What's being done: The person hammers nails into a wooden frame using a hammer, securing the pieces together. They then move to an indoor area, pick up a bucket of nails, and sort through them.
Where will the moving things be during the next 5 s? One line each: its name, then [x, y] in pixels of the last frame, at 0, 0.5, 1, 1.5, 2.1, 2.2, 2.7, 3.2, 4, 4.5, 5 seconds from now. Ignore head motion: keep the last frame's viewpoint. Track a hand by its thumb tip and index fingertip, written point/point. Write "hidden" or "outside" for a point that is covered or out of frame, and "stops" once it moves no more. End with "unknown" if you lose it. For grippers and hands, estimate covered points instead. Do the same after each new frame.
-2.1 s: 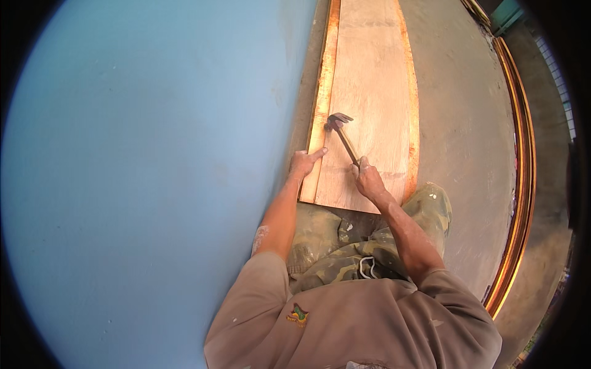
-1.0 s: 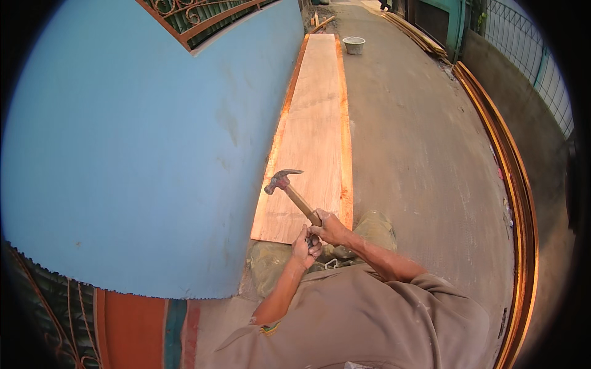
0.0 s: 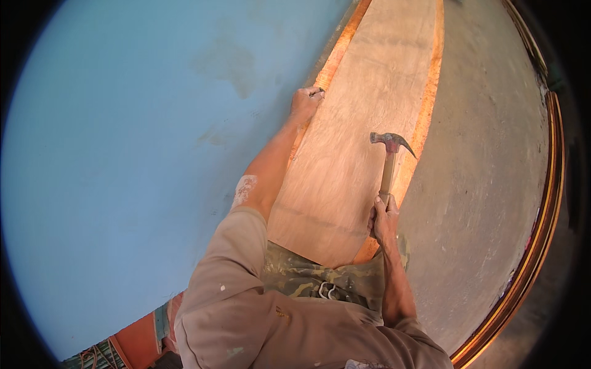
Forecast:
claw hammer with wooden handle: [390, 164] [379, 127] [354, 101] [355, 107] [377, 101] [348, 109] [350, 111] [354, 105] [398, 99] [345, 98] [356, 175]
left hand: [323, 96]/[320, 97] [325, 90]/[322, 87] [329, 94]/[328, 92] [329, 93]/[328, 90] [314, 133]/[293, 147] [315, 131]/[295, 147] [319, 133]/[297, 144] [314, 131]/[296, 143] [320, 133]/[301, 143] [316, 133]/[299, 144] [292, 120]/[287, 135]
right hand: [378, 197]/[378, 203] [375, 161]/[374, 167] [352, 135]/[357, 137] [355, 133]/[360, 139] [355, 134]/[358, 136] [349, 137]/[354, 139] [350, 138]/[353, 141] [348, 135]/[350, 141] [355, 129]/[360, 132] [344, 132]/[354, 135] [347, 208]/[353, 209]

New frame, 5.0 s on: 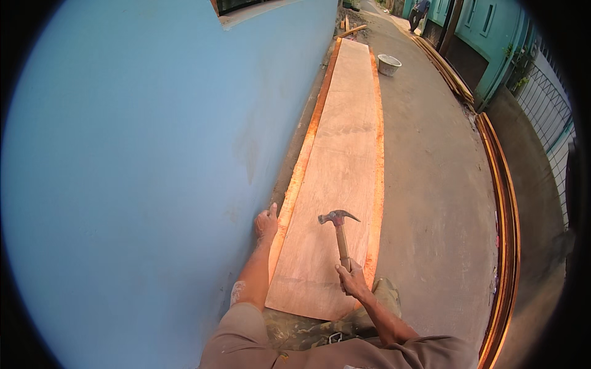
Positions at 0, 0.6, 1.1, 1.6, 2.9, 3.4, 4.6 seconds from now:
claw hammer with wooden handle: [342, 240] [328, 301] [339, 320] [373, 319] [453, 362] hidden [496, 142]
handful of nails: hidden [331, 335] [336, 342] [360, 342] outside hidden hidden
left hand: [282, 207]/[276, 221] [321, 311]/[339, 324] [328, 319]/[343, 333] [360, 323]/[367, 338] outside [431, 276]/[429, 290] [475, 178]/[469, 185]
right hand: [340, 266]/[344, 267] [330, 319]/[332, 316] [336, 335]/[336, 333] [364, 334]/[367, 332] outside [485, 338]/[487, 342] [520, 151]/[514, 154]

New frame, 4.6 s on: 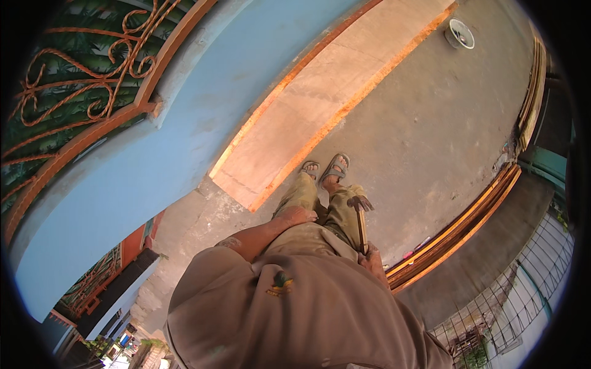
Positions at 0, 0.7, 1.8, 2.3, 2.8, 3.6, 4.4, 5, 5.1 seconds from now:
claw hammer with wooden handle: [361, 223] [364, 230] [368, 175] [357, 124] [307, 101] [297, 104] [301, 99] [312, 102] [301, 100]
left hand: [312, 219]/[312, 216] [309, 218]/[307, 216] [278, 91]/[277, 90] [280, 96]/[280, 95] [279, 98]/[278, 96] [280, 101]/[279, 97] [264, 102]/[262, 101] stops
right hand: [358, 253]/[357, 245] [363, 254]/[359, 246] [361, 189]/[363, 194] [354, 140]/[355, 143] [312, 109]/[315, 109] [305, 108]/[311, 108] stops

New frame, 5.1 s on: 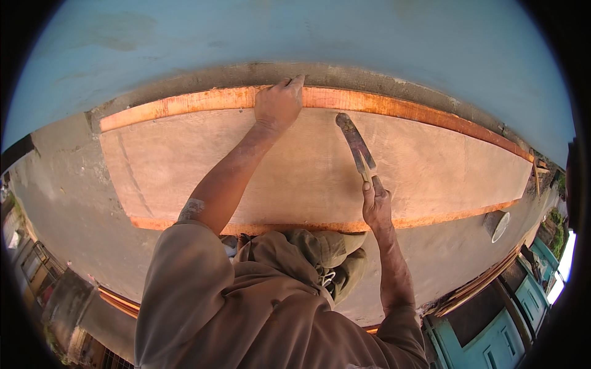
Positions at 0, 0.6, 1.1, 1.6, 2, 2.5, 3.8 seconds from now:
claw hammer with wooden handle: [361, 159] [384, 191] [376, 150] [421, 177] [407, 217] [376, 143] [399, 251]
left hand: [300, 88]/[300, 81] [299, 88]/[298, 80] [301, 87]/[298, 79] [297, 88]/[296, 80] [298, 87]/[298, 80] [298, 86]/[296, 83] [359, 272]/[368, 263]
right hand: [365, 187]/[369, 192] [380, 202]/[383, 198] [380, 174]/[381, 179] [393, 195]/[388, 189] [385, 199]/[380, 192] [372, 173]/[363, 184] [375, 267]/[371, 267]

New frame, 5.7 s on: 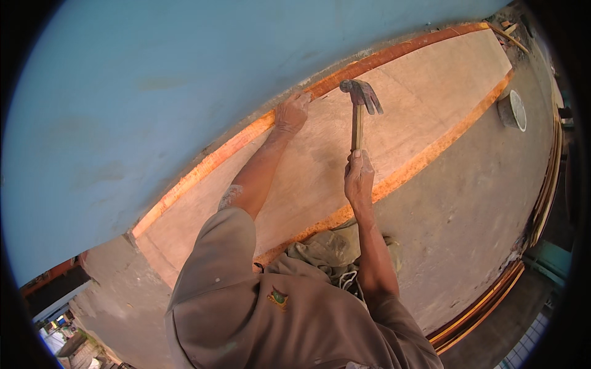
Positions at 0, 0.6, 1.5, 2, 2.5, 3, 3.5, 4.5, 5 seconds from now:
claw hammer with wooden handle: [358, 118] [401, 120] [336, 122] [394, 102] [332, 116] [380, 161] [419, 150] [489, 105] [481, 114]
handful of nails: hidden hidden hidden hidden hidden [320, 141] [374, 170] [428, 128] [433, 145]
left hand: [305, 99]/[305, 94] [285, 100]/[281, 104] [287, 103]/[284, 106] [287, 102]/[285, 105] [284, 101]/[282, 101] [313, 128]/[321, 133] [368, 153]/[378, 155] [418, 112]/[429, 116] [442, 129]/[444, 130]
right hand: [360, 149]/[350, 160] [370, 152]/[352, 161] [343, 143]/[330, 160] [370, 139]/[352, 150] [336, 139]/[338, 157] [358, 192]/[362, 194] [399, 192]/[402, 187] [469, 131]/[472, 136] [452, 121]/[454, 127]

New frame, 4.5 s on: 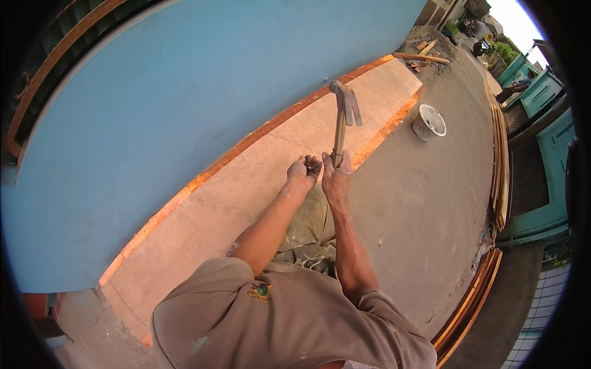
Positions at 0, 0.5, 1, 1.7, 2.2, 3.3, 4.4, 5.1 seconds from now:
claw hammer with wooden handle: [341, 126] [348, 137] [335, 145] [334, 154] [303, 138] [303, 135] [328, 124] [316, 112]
steel nail: hidden hidden [304, 153] [282, 123] [283, 124] [281, 124] [273, 128] [273, 128]
left hand: [301, 158]/[309, 158] [310, 162]/[314, 163] [301, 155]/[304, 160] [284, 129]/[281, 129] [282, 133]/[282, 133] [276, 132]/[276, 129] [242, 143]/[239, 149] [243, 144]/[239, 148]
right hand: [327, 154]/[334, 157] [323, 154]/[327, 158] [317, 160]/[320, 165] [331, 174]/[333, 183] [307, 154]/[309, 162] [311, 151]/[313, 161] [316, 147]/[305, 156] [302, 138]/[295, 149]

